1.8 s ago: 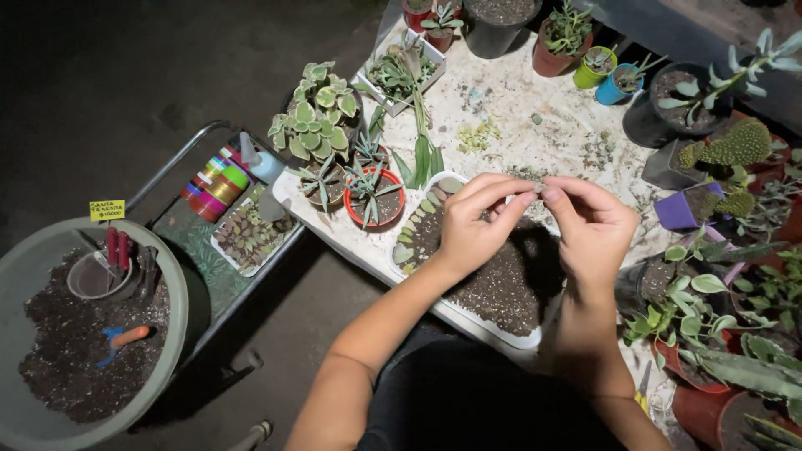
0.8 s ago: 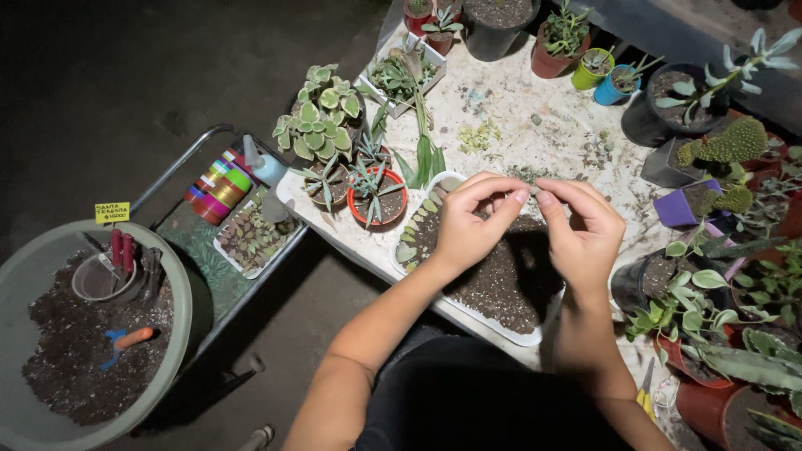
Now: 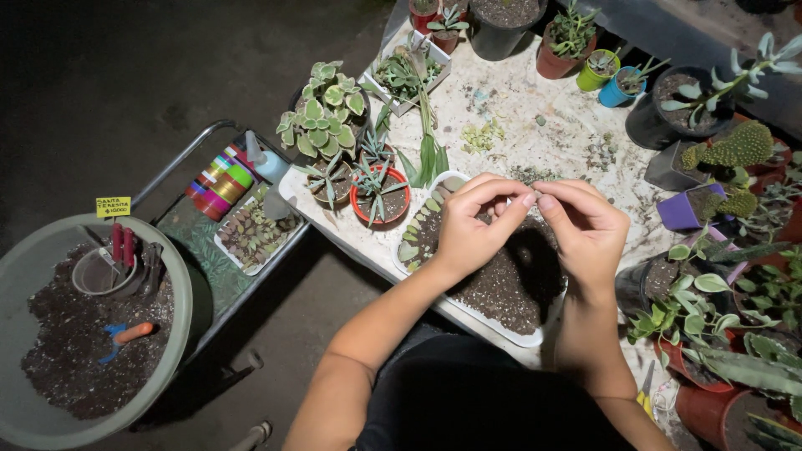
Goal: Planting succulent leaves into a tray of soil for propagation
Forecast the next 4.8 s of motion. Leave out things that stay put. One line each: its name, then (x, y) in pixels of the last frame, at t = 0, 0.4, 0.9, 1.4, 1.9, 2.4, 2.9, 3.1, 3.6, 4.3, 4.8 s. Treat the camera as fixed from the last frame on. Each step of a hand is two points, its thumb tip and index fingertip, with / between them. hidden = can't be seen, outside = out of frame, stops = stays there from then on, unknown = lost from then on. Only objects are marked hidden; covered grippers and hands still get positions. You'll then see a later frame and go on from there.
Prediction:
small grey-green succulent leaf: (535, 194) (533, 193) (515, 201) (488, 213) (473, 220) (504, 210) (509, 209) (509, 205) (511, 200) (466, 193) (465, 194)
left hand: (529, 197)/(531, 190) (528, 204)/(527, 190) (507, 203)/(507, 192) (384, 240)/(384, 228) (368, 268)/(368, 260) (378, 261)/(379, 253) (383, 260)/(384, 251) (380, 259)/(382, 250) (379, 256)/(382, 246) stops
right hand: (539, 195)/(537, 186) (538, 194)/(540, 186) (519, 200)/(521, 193) (494, 213)/(495, 209) (479, 222)/(480, 217) (509, 213)/(511, 205) (513, 207)/(517, 201) (515, 204)/(520, 200) (512, 199)/(517, 195) (471, 193)/(475, 193) (471, 195)/(476, 197)

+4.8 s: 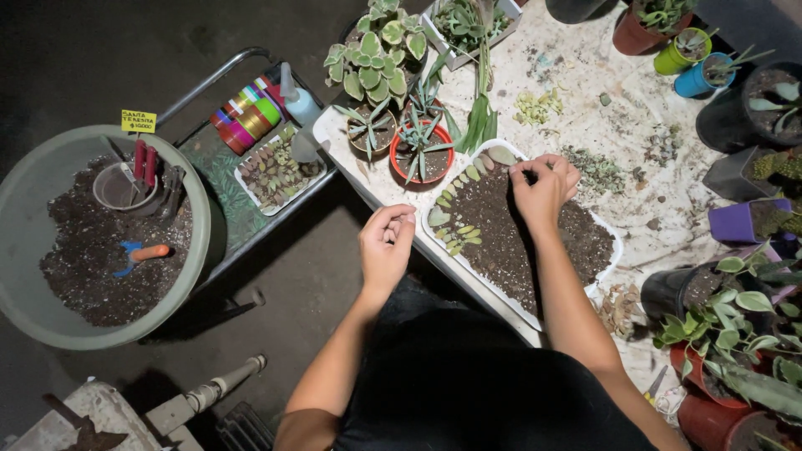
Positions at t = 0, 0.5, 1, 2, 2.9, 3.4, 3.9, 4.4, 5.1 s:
left hand: (409, 219)/(412, 209) (409, 218)/(413, 210) (409, 219)/(413, 211) (417, 219)/(421, 210) (417, 217)/(421, 208) (415, 216)/(419, 207) (415, 215)/(420, 206) (413, 216)/(417, 208) (444, 213)/(447, 213)
right hand: (514, 171)/(518, 174) (512, 171)/(516, 175) (513, 171)/(519, 173) (565, 171)/(553, 175) (523, 166)/(525, 168) (509, 169)/(517, 169) (510, 171)/(519, 174) (505, 172)/(513, 174) (581, 194)/(588, 192)

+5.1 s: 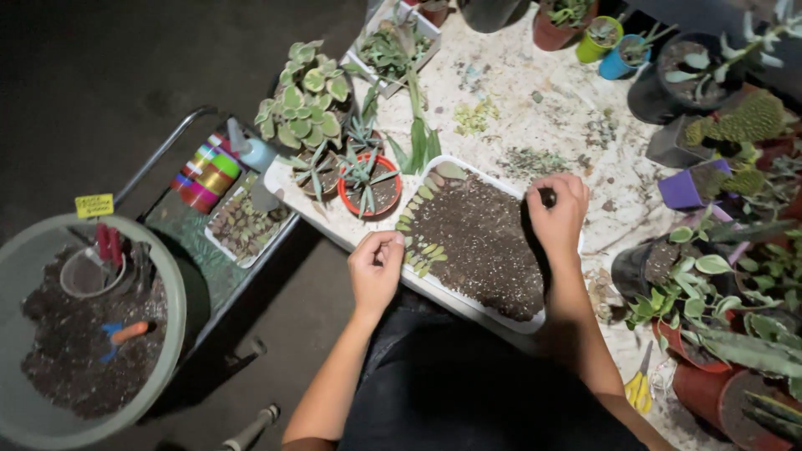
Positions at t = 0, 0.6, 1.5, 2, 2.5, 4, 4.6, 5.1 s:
small brownish succulent leaf: hidden hidden hidden hidden hidden hidden (495, 219) (450, 225)
left hand: (398, 240)/(401, 239) (461, 235)/(460, 240) (476, 247)/(476, 251) (478, 249)/(477, 254) (468, 253)/(469, 257) (468, 256)/(468, 259) (412, 241)/(415, 243) (401, 251)/(402, 254)
right hand: (530, 192)/(536, 189) (591, 221)/(592, 207) (583, 200)/(587, 186) (592, 202)/(595, 192) (608, 180)/(616, 172) (627, 190)/(628, 185) (497, 220)/(495, 212) (454, 229)/(452, 226)

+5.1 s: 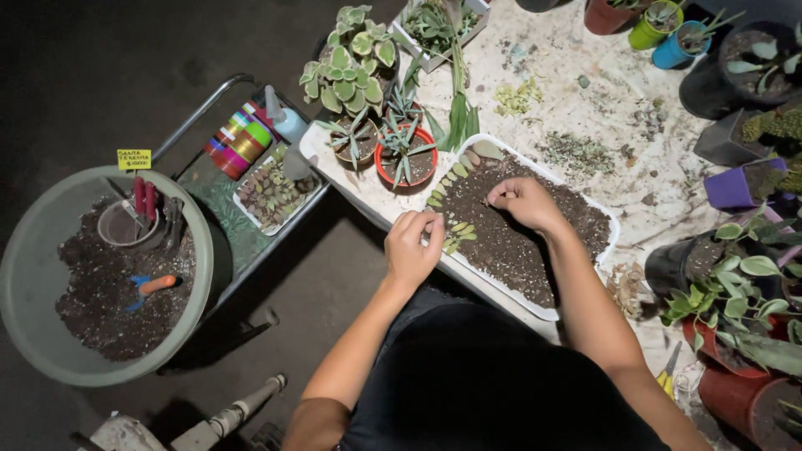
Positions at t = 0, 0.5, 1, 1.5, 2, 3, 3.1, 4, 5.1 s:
small brownish succulent leaf: (487, 202) (479, 198) (457, 206) (455, 205) (459, 199) hidden hidden hidden hidden
left hand: (440, 220)/(440, 223) (447, 223)/(447, 226) (424, 225)/(424, 228) (416, 227)/(417, 230) (415, 223)/(415, 226) (415, 223)/(416, 227) (415, 224)/(416, 227) (418, 223)/(419, 226) (450, 218)/(451, 221)
right hand: (491, 206)/(489, 203) (485, 201)/(484, 198) (456, 205)/(455, 201) (455, 204)/(456, 202) (465, 207)/(464, 196) (460, 210)/(456, 205) (460, 210)/(455, 205) (469, 215)/(460, 212) (595, 182)/(592, 174)

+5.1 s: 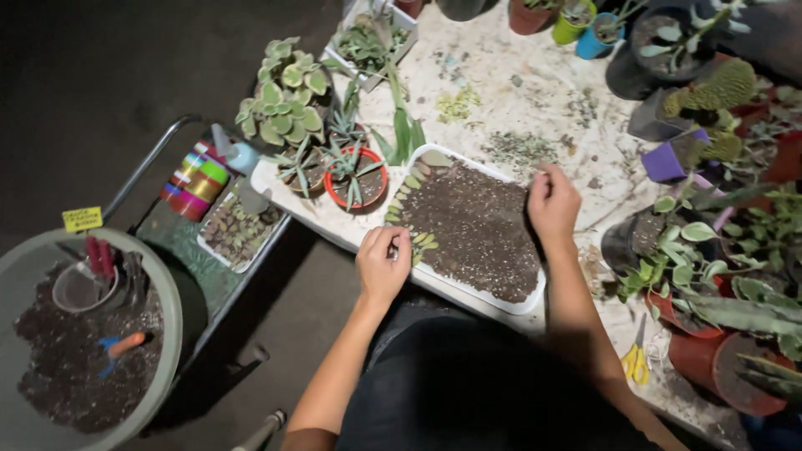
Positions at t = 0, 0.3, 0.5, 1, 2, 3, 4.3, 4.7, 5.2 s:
tiny green succulent leaf: hidden hidden hidden hidden hidden (580, 129) (476, 178) (447, 185) (412, 214)
left hand: (404, 232)/(405, 235) (415, 228)/(415, 232) (415, 228)/(417, 231) (424, 222)/(426, 227) (508, 172)/(503, 149) (576, 132)/(579, 125) (469, 179)/(471, 174) (439, 189)/(439, 187) (355, 233)/(357, 228)
right hand: (538, 176)/(534, 168) (587, 172)/(592, 152) (596, 168)/(599, 148) (599, 155)/(607, 142) (585, 131)/(591, 129) (579, 132)/(585, 123) (480, 175)/(482, 166) (452, 184)/(453, 178) (416, 211)/(417, 208)

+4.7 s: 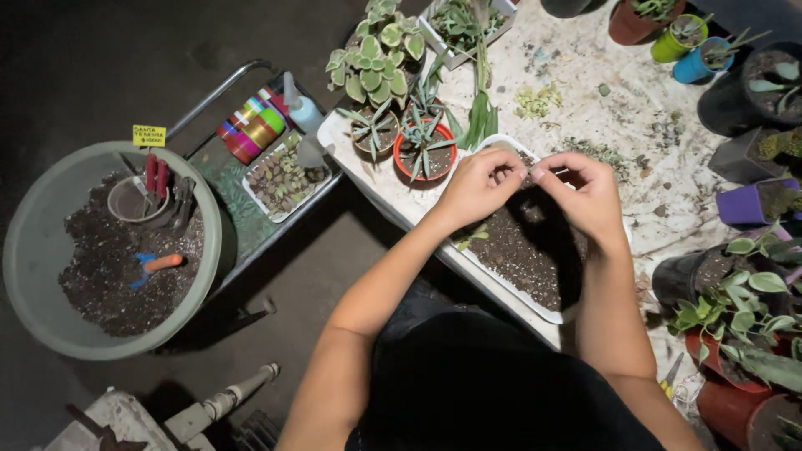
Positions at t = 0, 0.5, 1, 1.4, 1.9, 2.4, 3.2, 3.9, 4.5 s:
tiny green succulent leaf: (529, 172) (474, 197) (466, 193) (465, 192) hidden hidden hidden hidden hidden
left hand: (521, 174)/(521, 172) (420, 201)/(422, 197) (406, 216)/(408, 215) (406, 216)/(408, 215) (405, 213)/(407, 212) (402, 214)/(404, 213) (437, 214)/(438, 212) (647, 156)/(646, 148) (665, 155)/(662, 155)
right hand: (533, 172)/(535, 167) (479, 195)/(481, 192) (470, 196)/(472, 191) (470, 195)/(471, 191) (473, 196)/(471, 189) (471, 196)/(465, 191) (563, 173)/(567, 160) (633, 222)/(648, 211) (645, 234)/(661, 225)

